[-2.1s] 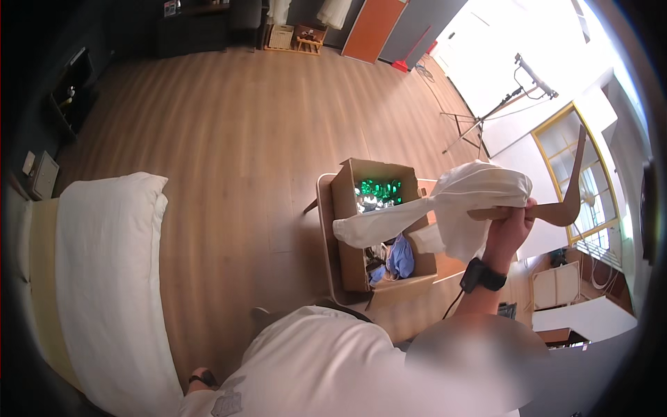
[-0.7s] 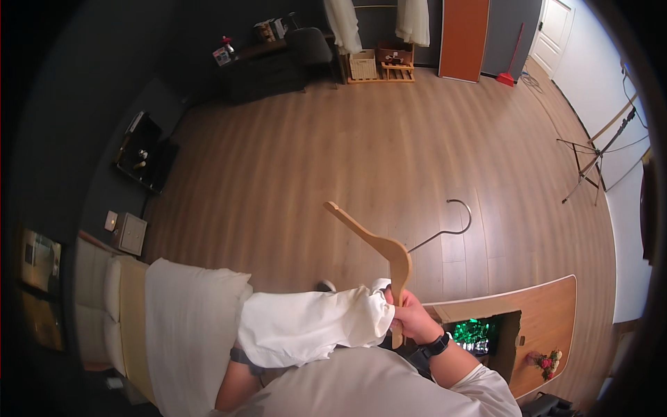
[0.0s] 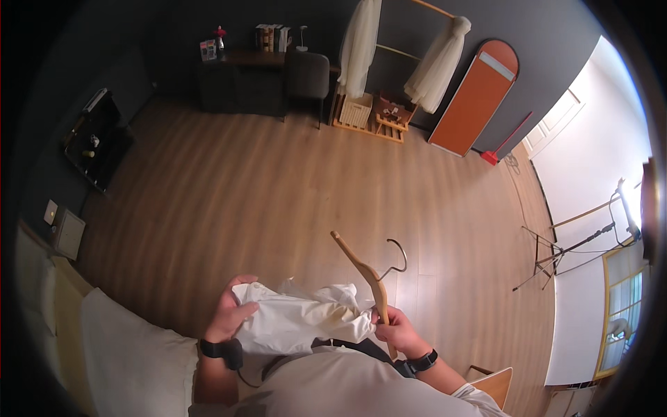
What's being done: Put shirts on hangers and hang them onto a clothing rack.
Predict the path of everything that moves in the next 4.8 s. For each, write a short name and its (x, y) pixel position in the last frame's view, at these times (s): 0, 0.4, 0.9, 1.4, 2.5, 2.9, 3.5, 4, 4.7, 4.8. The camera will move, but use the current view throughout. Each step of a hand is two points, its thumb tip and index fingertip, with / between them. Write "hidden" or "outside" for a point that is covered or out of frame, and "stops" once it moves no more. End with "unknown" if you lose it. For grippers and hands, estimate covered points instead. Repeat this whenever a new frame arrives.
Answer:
white collared shirt: (300, 316) (324, 223) (361, 122) (348, 79) (382, 61) (382, 61) (389, 60) (408, 59) (416, 57) (416, 57)
wooden hanger: (375, 287) (365, 215) (393, 157) (362, 110) (386, 73) (386, 70) (403, 65) (420, 68) (429, 66) (430, 67)
left hand: (256, 305)/(253, 281) (285, 202)/(300, 191) (335, 118)/(346, 117) (349, 90)/(355, 88) (376, 52)/(380, 51) (373, 56)/(376, 55) (379, 58)/(379, 57) (401, 55)/(399, 54) (410, 55)/(408, 53) (412, 54)/(410, 53)
right hand: (375, 331)/(373, 323) (370, 246)/(369, 242) (402, 172)/(397, 171) (377, 115)/(378, 112) (392, 76)/(389, 75) (394, 73)/(392, 71) (408, 67)/(407, 66) (425, 70)/(423, 69) (433, 68)/(431, 67) (432, 68)/(431, 66)

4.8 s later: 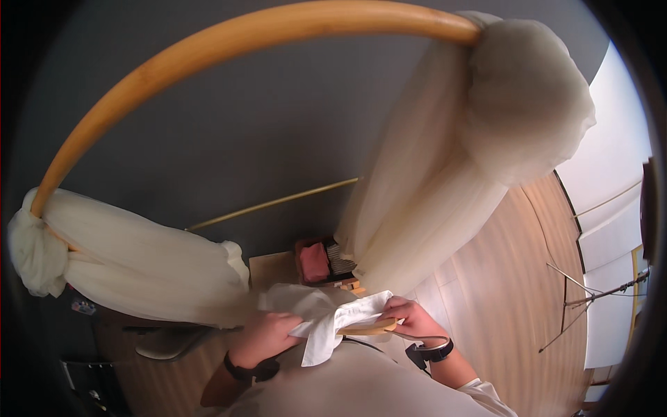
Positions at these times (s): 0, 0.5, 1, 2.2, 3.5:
white collared shirt: (323, 311) (321, 302) (310, 298) (315, 296) (301, 305)
wooden hanger: (375, 327) (347, 292) (301, 322) (304, 304) (306, 307)
left hand: (305, 339)/(296, 328) (314, 305)/(304, 295) (286, 328)/(287, 309) (281, 318)/(276, 310) (285, 324)/(279, 311)
right hand: (385, 328)/(378, 321) (353, 304)/(355, 294) (386, 290)/(371, 274) (362, 314)/(356, 295) (351, 303)/(345, 288)

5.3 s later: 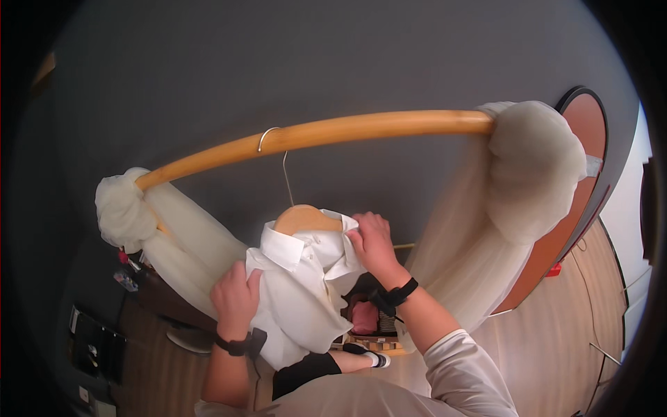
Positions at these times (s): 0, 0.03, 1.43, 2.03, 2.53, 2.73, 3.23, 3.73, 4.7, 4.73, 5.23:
white collared shirt: (297, 287) (298, 287) (245, 290) (252, 289) (247, 292) (243, 292) (252, 286) (261, 283) (261, 279) (262, 278) (269, 274)
wooden hanger: (300, 217) (301, 216) (215, 221) (212, 222) (212, 219) (215, 217) (217, 219) (215, 218) (213, 218) (215, 217) (208, 217)
left hand: (259, 272)/(246, 274) (259, 270)/(246, 273) (197, 277)/(189, 284) (221, 291)/(213, 294) (210, 287)/(201, 290) (199, 272)/(191, 276) (199, 266)/(190, 270) (198, 262)/(192, 263) (221, 263)/(212, 253) (229, 258)/(223, 248) (265, 231)/(261, 221)
right hand: (349, 232)/(354, 219) (350, 232)/(356, 219) (256, 225)/(262, 217) (231, 222)/(230, 213) (237, 216)/(237, 209) (257, 213)/(259, 208) (275, 228)/(272, 214) (283, 228)/(274, 209) (319, 280)/(322, 255) (318, 283)/(321, 258) (299, 302)/(297, 286)

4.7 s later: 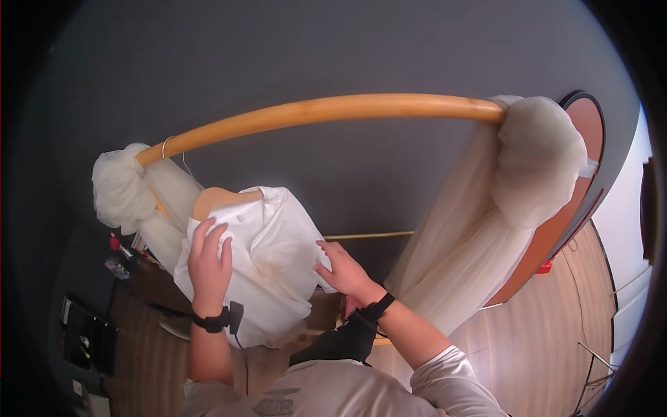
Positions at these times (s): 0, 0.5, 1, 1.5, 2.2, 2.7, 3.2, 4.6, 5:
white collared shirt: (261, 263) (267, 259) (263, 258) (275, 271) (264, 264) (256, 259) (266, 249) (278, 251) (282, 250)
wooden hanger: (213, 199) (205, 199) (205, 197) (215, 204) (208, 207) (207, 209) (217, 208) (232, 209) (234, 205)
left hand: (229, 241)/(222, 230) (263, 214)/(260, 204) (278, 210)/(274, 206) (278, 227)/(286, 215) (233, 264)/(215, 260) (234, 263)/(225, 257) (254, 268)/(249, 261) (267, 270)/(263, 265) (265, 267)/(262, 264)
right hand: (318, 267)/(320, 243) (298, 287)/(296, 271) (297, 285)/(294, 272) (280, 266)/(292, 246) (277, 263)/(285, 271) (274, 269)/(287, 278) (272, 261)/(288, 270) (275, 278)/(277, 261) (278, 270)/(281, 263)

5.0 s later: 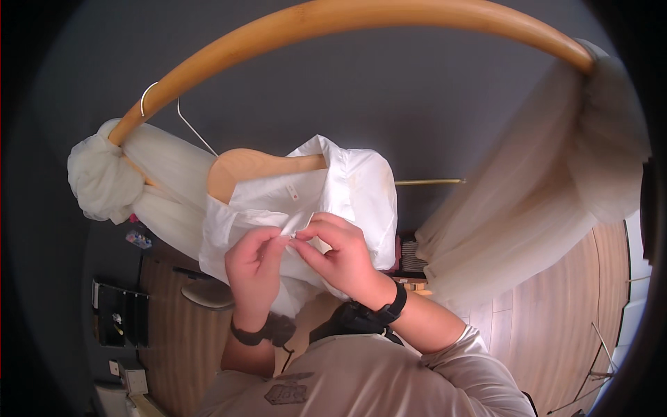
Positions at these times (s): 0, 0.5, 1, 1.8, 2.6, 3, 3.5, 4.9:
white collared shirt: (302, 217) (301, 221) (300, 209) (298, 197) (302, 201) (303, 203) (296, 208) (314, 196)
wooden hanger: (236, 165) (233, 168) (239, 165) (243, 161) (245, 166) (253, 163) (253, 163) (266, 158)
left hand: (282, 239)/(278, 235) (276, 236)/(276, 231) (276, 230)/(274, 219) (282, 220)/(283, 207) (288, 222)/(283, 209) (304, 225)/(298, 210) (277, 248)/(269, 227) (278, 217)/(272, 182)
right hand: (298, 245)/(302, 236) (296, 241)/(301, 238) (294, 235)/(297, 230) (294, 225)/(301, 221) (301, 216)/(305, 217) (310, 213)/(314, 225) (303, 225)/(306, 232) (297, 219)/(313, 217)

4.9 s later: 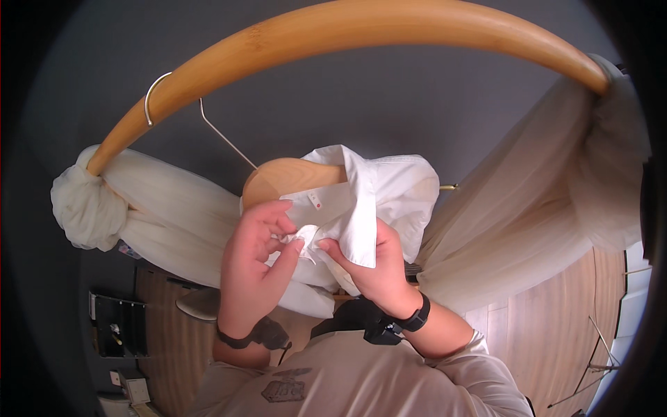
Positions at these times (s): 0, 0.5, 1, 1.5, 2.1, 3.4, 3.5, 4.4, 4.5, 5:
white collared shirt: (339, 219) (336, 224) (332, 224) (335, 226) (335, 222) (345, 223) (346, 221) (361, 224) (361, 226) (352, 237)
wooden hanger: (279, 175) (280, 176) (280, 171) (284, 169) (286, 163) (285, 171) (286, 169) (294, 162) stops
left hand: (299, 245)/(290, 206) (302, 240)/(297, 203) (306, 231)/(302, 205) (313, 231)/(304, 203) (304, 219)/(299, 192) (328, 244)/(313, 233) (330, 243)/(309, 240) (324, 226)/(314, 235) (323, 226)/(313, 234) (324, 236)/(313, 239)
right hand: (319, 245)/(336, 241) (321, 243)/(336, 242) (321, 240)/(323, 225) (335, 225)/(331, 218) (332, 220)/(327, 213) (326, 242)/(338, 227) (323, 244)/(335, 227) (335, 236)/(350, 234) (336, 234)/(352, 232) (338, 223)/(341, 238)

